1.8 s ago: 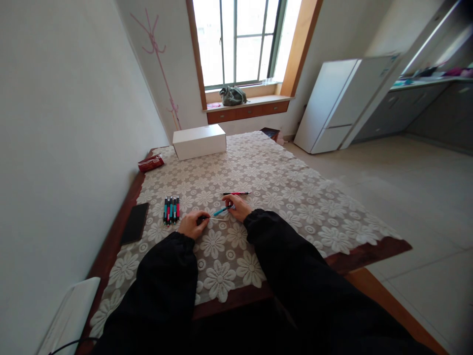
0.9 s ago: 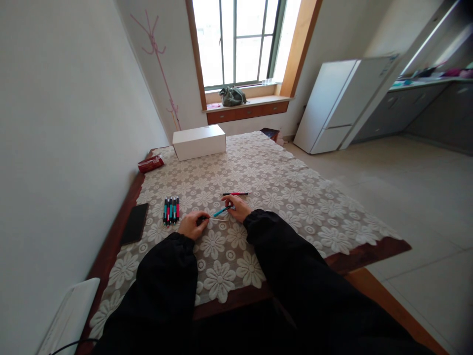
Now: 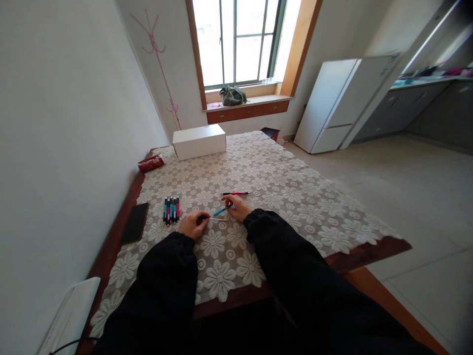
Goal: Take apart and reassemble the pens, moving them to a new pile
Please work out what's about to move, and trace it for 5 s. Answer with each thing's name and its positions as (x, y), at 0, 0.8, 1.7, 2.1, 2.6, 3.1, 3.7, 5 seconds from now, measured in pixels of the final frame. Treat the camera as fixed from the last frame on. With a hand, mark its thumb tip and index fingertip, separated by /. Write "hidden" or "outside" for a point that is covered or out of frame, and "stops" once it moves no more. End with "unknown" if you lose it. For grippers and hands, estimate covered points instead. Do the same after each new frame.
left hand: (208, 221)/(210, 218) (208, 221)/(210, 218) (209, 222)/(210, 218) (209, 221)/(210, 218) (209, 221)/(210, 218) (209, 220)/(209, 217) (201, 216)/(203, 214) (196, 219)/(200, 215)
right hand: (230, 210)/(221, 202) (230, 211)/(221, 202) (230, 211)/(221, 202) (230, 210)/(221, 202) (231, 211)/(221, 203) (226, 208)/(223, 204) (226, 210)/(225, 211) (234, 202)/(231, 201)

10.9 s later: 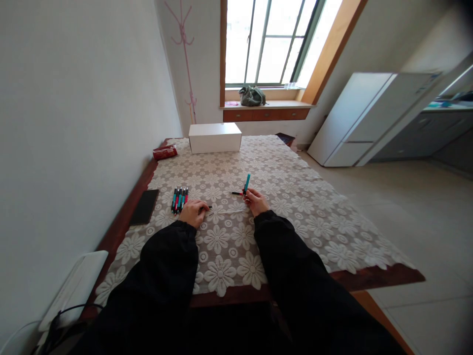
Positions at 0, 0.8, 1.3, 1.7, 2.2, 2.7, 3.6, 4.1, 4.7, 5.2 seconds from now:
teal pen barrel: (247, 184) (232, 203) (230, 205) stops
thin white pen refill: (227, 212) (227, 212) (227, 212) hidden hidden hidden (220, 211) stops
left hand: (205, 210)/(209, 211) (209, 212)/(210, 211) (211, 216)/(211, 212) (211, 215)/(211, 214) (212, 213)/(213, 213) (213, 213)/(213, 213) (216, 213)/(215, 213) (207, 207)/(211, 201) (208, 209)/(210, 207) (211, 211)/(213, 208)
right hand: (246, 191)/(245, 190) (239, 203)/(237, 202) (234, 206)/(233, 206) (231, 211)/(231, 212) (230, 211)/(230, 212) (230, 212)/(229, 212) (225, 214)/(222, 214) (227, 210)/(225, 212) stops

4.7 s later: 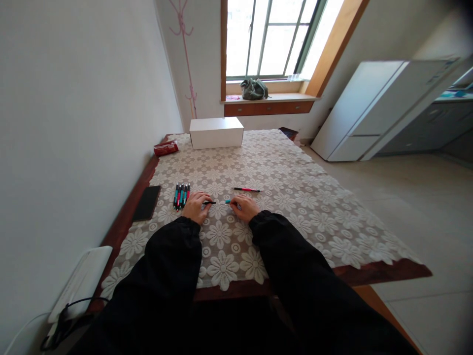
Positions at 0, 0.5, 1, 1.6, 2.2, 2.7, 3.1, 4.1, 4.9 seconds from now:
right hand: (232, 205)/(230, 207) (231, 207)/(229, 208) (227, 208)/(226, 209) (237, 195)/(239, 199) (235, 203)/(234, 205) (233, 205)/(230, 204) stops

